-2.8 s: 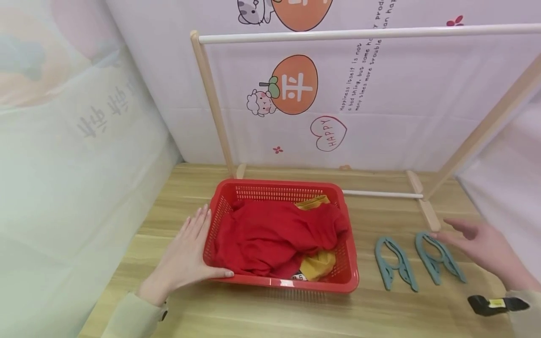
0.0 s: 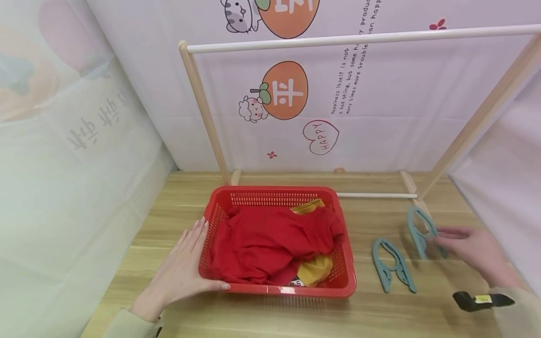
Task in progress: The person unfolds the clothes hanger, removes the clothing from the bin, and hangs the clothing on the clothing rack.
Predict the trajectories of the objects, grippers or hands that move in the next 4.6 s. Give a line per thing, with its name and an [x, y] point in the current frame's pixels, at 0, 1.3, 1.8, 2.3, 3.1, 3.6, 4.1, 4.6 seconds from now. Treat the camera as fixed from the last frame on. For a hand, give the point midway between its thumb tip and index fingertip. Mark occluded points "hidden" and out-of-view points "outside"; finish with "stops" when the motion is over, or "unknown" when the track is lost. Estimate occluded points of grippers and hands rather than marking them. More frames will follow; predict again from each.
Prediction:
teal folding clothes hanger: [424, 230] [382, 199] [367, 194] [342, 185] [317, 186] [308, 188] [307, 186] [300, 186]
right hand: [440, 234] [396, 202] [381, 197] [356, 187] [331, 188] [322, 189] [322, 188] [315, 187]

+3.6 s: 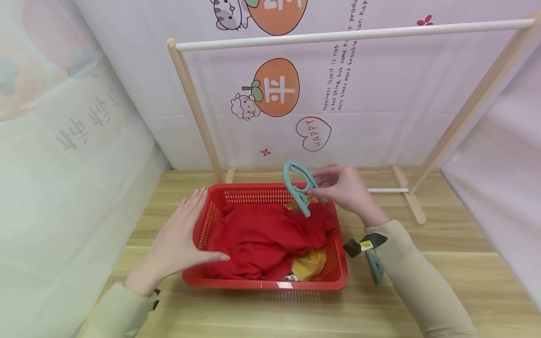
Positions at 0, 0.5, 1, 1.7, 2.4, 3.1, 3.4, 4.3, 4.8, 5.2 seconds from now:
teal folding clothes hanger: [300, 184] [299, 182] [292, 183] [285, 182] [283, 184] [292, 185] [289, 192] [288, 183] [289, 176] [288, 176]
left hand: [224, 223] [255, 189] [284, 191] [285, 191] [275, 183] [279, 189] [284, 188] [260, 176] [257, 174] [256, 173]
right hand: [315, 185] [314, 184] [307, 183] [302, 182] [305, 186] [308, 187] [305, 188] [326, 173] [332, 168] [333, 169]

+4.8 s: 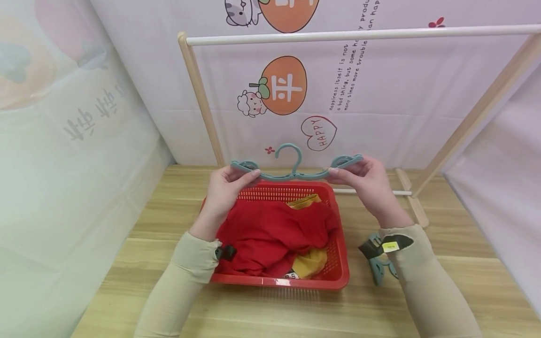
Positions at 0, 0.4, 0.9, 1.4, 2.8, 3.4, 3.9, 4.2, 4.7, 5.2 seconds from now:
teal folding clothes hanger: [294, 175] [294, 175] [293, 170] [292, 166] [283, 164] [281, 167] [281, 167] stops
right hand: [338, 168] [339, 169] [338, 167] [338, 167] [322, 176] [322, 178] [321, 178] [323, 175] [327, 171] [331, 168]

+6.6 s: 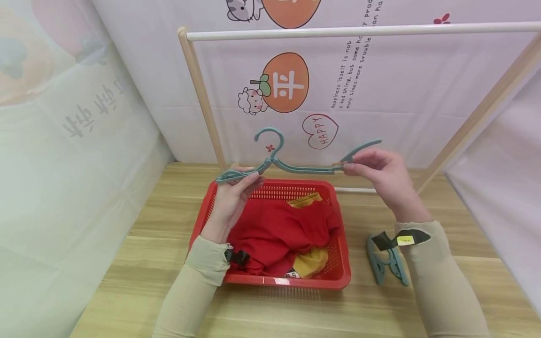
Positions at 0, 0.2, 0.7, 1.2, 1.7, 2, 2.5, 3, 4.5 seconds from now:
teal folding clothes hanger: [274, 161] [274, 161] [270, 158] [266, 155] [263, 154] [266, 156] [267, 156] [269, 157] [281, 158]
left hand: [261, 172] [262, 172] [260, 171] [258, 169] [256, 168] [258, 168] [259, 168] [259, 169] [248, 171]
right hand: [353, 164] [353, 162] [356, 161] [352, 165] [343, 169] [350, 165] [367, 146] [341, 163] [352, 171]

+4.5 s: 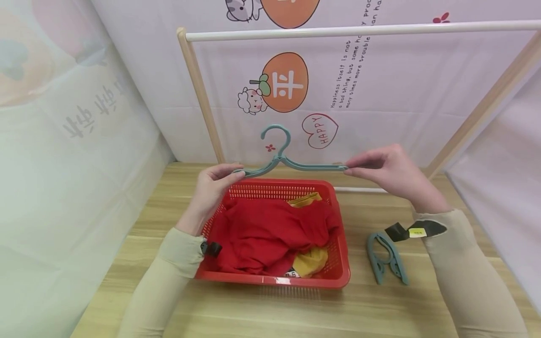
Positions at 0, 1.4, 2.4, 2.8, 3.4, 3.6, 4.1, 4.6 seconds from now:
teal folding clothes hanger: [281, 158] [283, 156] [289, 156] [293, 152] [305, 141] [309, 137] [315, 126] [316, 133]
left hand: [248, 171] [241, 164] [219, 142] [215, 143] [209, 150] [209, 152] [213, 158] [215, 158]
right hand: [351, 171] [356, 171] [361, 173] [365, 171] [379, 165] [382, 163] [386, 159] [384, 164]

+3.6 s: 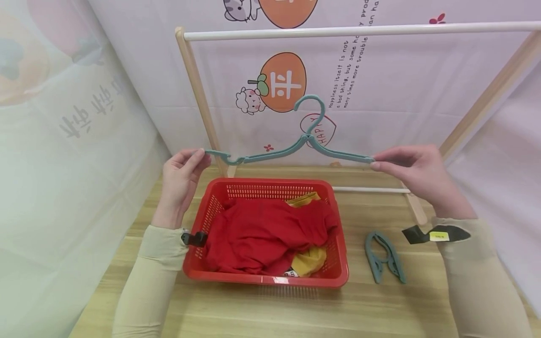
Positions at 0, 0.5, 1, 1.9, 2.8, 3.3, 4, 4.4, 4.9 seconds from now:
teal folding clothes hanger: [308, 137] [313, 125] [315, 133] [326, 148] [346, 149] stops
left hand: [208, 152] [212, 158] [213, 158] [227, 164] [264, 175] [266, 195] [259, 200] [262, 193] [259, 197]
right hand: [380, 162] [384, 158] [381, 164] [331, 146] [354, 146] [357, 146] [356, 149] stops

